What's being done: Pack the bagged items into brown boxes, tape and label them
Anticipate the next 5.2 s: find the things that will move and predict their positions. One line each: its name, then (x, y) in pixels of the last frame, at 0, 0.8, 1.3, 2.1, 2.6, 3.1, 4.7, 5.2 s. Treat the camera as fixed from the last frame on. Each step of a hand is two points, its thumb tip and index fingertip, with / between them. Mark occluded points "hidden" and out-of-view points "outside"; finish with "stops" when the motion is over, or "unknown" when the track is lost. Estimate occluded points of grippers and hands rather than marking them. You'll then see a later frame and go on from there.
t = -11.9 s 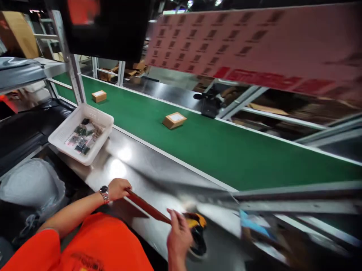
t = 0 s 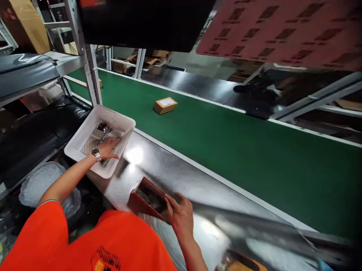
brown cardboard box: (150, 200) (150, 201) (150, 201) (155, 200) (153, 198) (149, 199) (174, 225) (173, 223)
left hand: (116, 157)/(120, 142) (109, 148)/(112, 146) (103, 135)/(104, 128) unknown
right hand: (166, 199)/(164, 195) (168, 201)/(168, 195) (168, 201)/(168, 195) (166, 197)/(163, 198) (162, 201)/(159, 199) (159, 200)/(156, 199) (179, 222)/(178, 222) (200, 228)/(182, 223)

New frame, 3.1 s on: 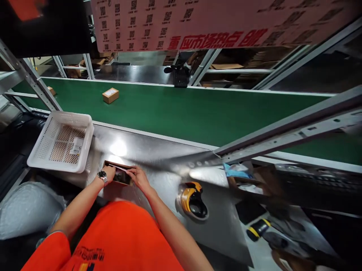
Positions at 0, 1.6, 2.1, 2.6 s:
brown cardboard box: (119, 174) (140, 184) stops
left hand: (112, 173)/(114, 171) (134, 193)/(131, 177) (134, 184)/(128, 167) (133, 174)/(130, 168)
right hand: (127, 172)/(126, 172) (143, 180)/(145, 182) (156, 177)/(148, 181) (149, 186)/(151, 179)

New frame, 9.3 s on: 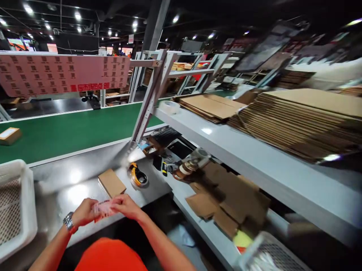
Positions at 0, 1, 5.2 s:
brown cardboard box: (112, 183) (112, 183) (112, 192)
white shipping label: (105, 209) (154, 216) (109, 184)
left hand: (103, 215)/(96, 216) (169, 231)/(161, 231) (90, 209)/(91, 209)
right hand: (109, 207)/(111, 210) (176, 232)/(166, 232) (110, 185)/(108, 178)

